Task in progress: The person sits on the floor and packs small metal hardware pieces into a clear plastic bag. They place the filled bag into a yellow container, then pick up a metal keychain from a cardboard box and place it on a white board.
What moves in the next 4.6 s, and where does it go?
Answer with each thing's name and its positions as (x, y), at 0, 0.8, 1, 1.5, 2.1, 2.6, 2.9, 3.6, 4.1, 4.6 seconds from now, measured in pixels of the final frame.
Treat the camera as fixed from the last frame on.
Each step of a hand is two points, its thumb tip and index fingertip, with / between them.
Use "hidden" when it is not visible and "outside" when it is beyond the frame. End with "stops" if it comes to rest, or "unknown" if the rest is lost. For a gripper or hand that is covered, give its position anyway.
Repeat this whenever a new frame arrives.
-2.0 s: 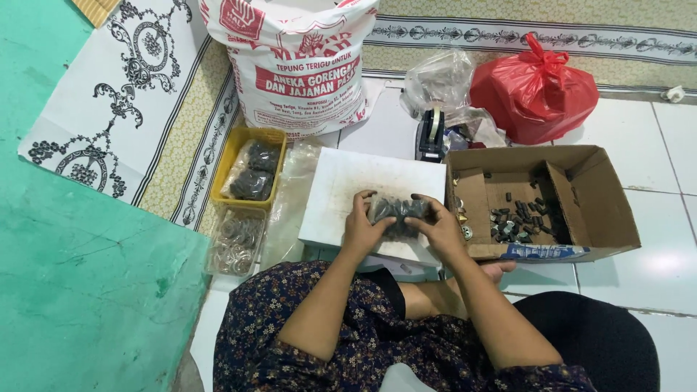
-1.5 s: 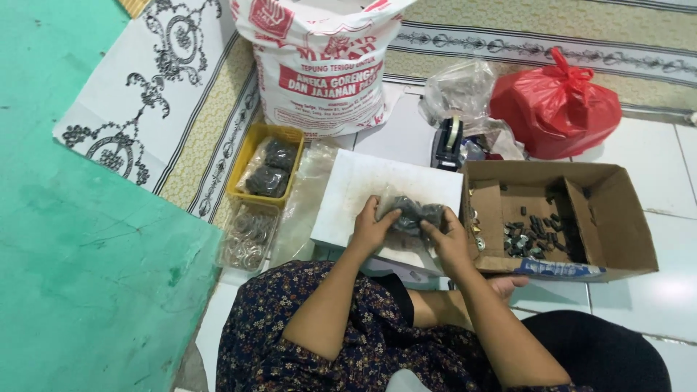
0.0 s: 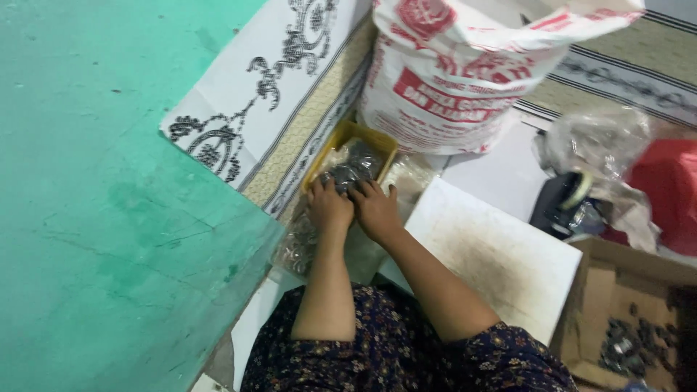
small dark metal hardware piece: hidden hidden hidden hidden hidden (658, 332) (661, 339) (630, 346) (629, 349) (534, 287)
left hand: (343, 196)/(332, 180) (508, 263)/(519, 252) (598, 312)/(608, 304) (628, 338)/(622, 330) (651, 325)/(642, 312) (667, 347)/(662, 342) (663, 348)/(651, 334) (638, 359)/(636, 347) (632, 357)/(625, 343) (535, 288)/(538, 284)
right hand: (356, 204)/(350, 193) (678, 323)/(683, 309) (676, 330)/(682, 323) (623, 316)/(622, 317) (658, 321)/(658, 310) (670, 327)/(665, 320) (676, 341)/(682, 331) (634, 345)/(637, 338) (633, 353)/(632, 349) (538, 289)/(542, 281)

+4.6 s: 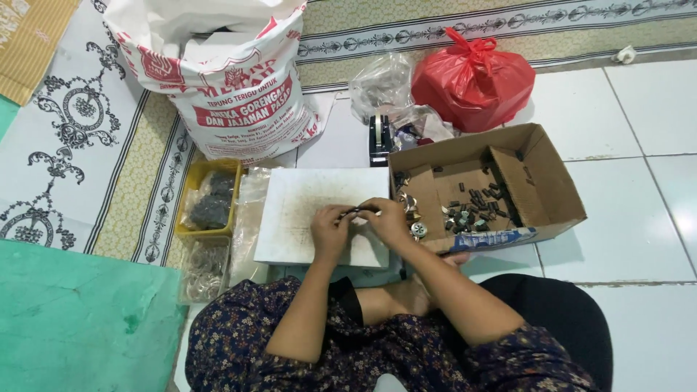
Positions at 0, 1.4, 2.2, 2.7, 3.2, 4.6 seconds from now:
small dark metal hardware piece: hidden hidden hidden (422, 203) (402, 225) (338, 205)
left hand: (352, 212)/(352, 207) (445, 207)/(443, 212) (467, 196)/(465, 192) (419, 207)/(420, 202) (397, 226)/(397, 222) (327, 206)/(330, 201)
right hand: (358, 212)/(358, 204) (459, 203)/(457, 195) (476, 183)/(478, 178) (432, 204)/(435, 196) (405, 228)/(404, 219) (354, 207)/(356, 200)

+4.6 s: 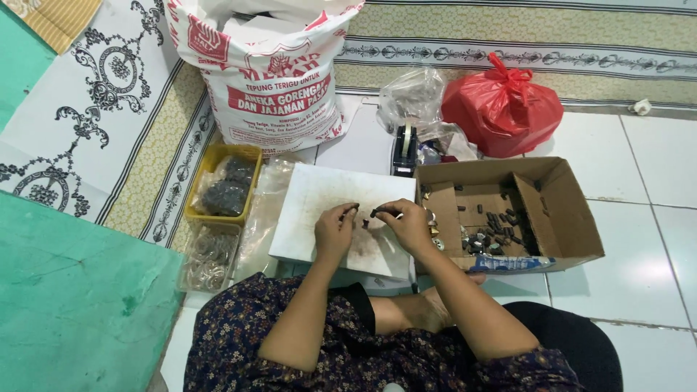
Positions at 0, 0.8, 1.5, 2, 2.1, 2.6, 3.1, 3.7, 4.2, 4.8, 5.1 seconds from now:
small dark metal hardware piece: (355, 209) (367, 216) stops
small dark metal hardware piece: hidden hidden hidden hidden hidden (470, 218) (462, 226) (421, 244) (398, 266) (380, 235) (355, 199)
left hand: (352, 209)/(355, 204) (387, 209)/(386, 197) (480, 249)/(468, 248) (483, 240)/(481, 236) (483, 235)/(479, 228) (478, 223)/(470, 212) (465, 232)/(460, 225) (421, 249)/(419, 241) (395, 269)/(396, 264) (376, 239)/(378, 233) (355, 205)/(358, 197)
right hand: (379, 214)/(381, 207) (471, 197)/(471, 187) (487, 241)/(487, 228) (491, 222)/(493, 215) (492, 223)/(497, 208) (477, 217)/(481, 209) (461, 224)/(462, 220) (424, 242)/(428, 235) (400, 272)/(400, 262) (382, 244)/(384, 233) (378, 203)/(378, 198)

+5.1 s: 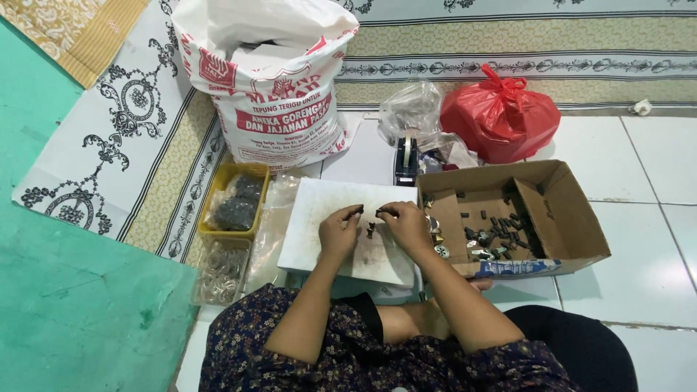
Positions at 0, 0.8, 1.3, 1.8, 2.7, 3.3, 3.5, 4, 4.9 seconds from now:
small dark metal hardware piece: (358, 210) (376, 221) stops
small dark metal hardware piece: hidden hidden hidden hidden (453, 233) (421, 248) (417, 253) (408, 278) (397, 267)
left hand: (358, 216)/(362, 208) (395, 230)/(400, 225) (469, 232)/(471, 229) (466, 236)/(464, 234) (462, 236)/(459, 232) (420, 252)/(419, 248) (415, 258)/(415, 253) (404, 279)/(405, 274) (394, 269)/(393, 264)
right hand: (381, 214)/(381, 208) (458, 208)/(457, 199) (486, 232)/(484, 230) (472, 237)/(476, 238) (460, 234)/(463, 230) (431, 249)/(432, 244) (426, 253)/(427, 251) (414, 286)/(415, 276) (398, 272)/(398, 266)

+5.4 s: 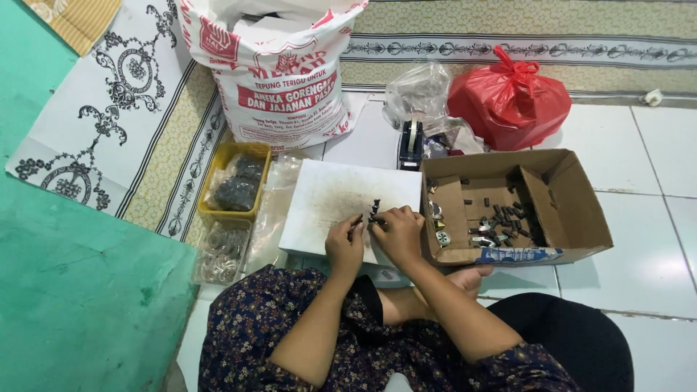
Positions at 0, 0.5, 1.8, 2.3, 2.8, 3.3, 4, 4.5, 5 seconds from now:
small dark metal hardware piece: (358, 221) (368, 225) stops
small dark metal hardware piece: hidden hidden (485, 216) (489, 217) (441, 232) (401, 258) (399, 259) (381, 203) (376, 193)
left hand: (359, 223)/(357, 216) (378, 225)/(372, 219) (495, 220)/(487, 212) (491, 216)/(487, 213) (440, 239)/(435, 231) (399, 262)/(396, 256) (396, 259)/(396, 254) (379, 207)/(381, 203) (370, 189)/(375, 182)
right hand: (373, 225)/(375, 220) (416, 219)/(415, 205) (495, 213)/(497, 211) (508, 204)/(509, 200) (447, 228)/(449, 223) (404, 259)/(407, 257) (399, 261)/(401, 253) (383, 207)/(386, 198) (385, 193)/(380, 187)

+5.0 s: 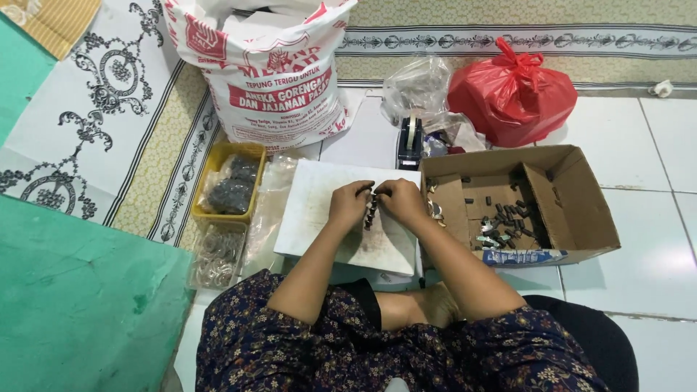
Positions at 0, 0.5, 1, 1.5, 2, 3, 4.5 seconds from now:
small dark metal hardware piece: hidden hidden hidden hidden (496, 216) (468, 226) (447, 238)
left hand: (366, 191)/(371, 184) (430, 189)/(432, 176) (491, 238)/(489, 231) (481, 243)/(481, 236) (497, 223)/(491, 214) (466, 231)/(465, 228) (442, 239)/(443, 234)
right hand: (382, 195)/(377, 189) (475, 178)/(470, 170) (510, 227)/(513, 232) (510, 223)/(508, 223) (495, 225)/(501, 214) (473, 221)/(470, 222) (454, 234)/(455, 231)

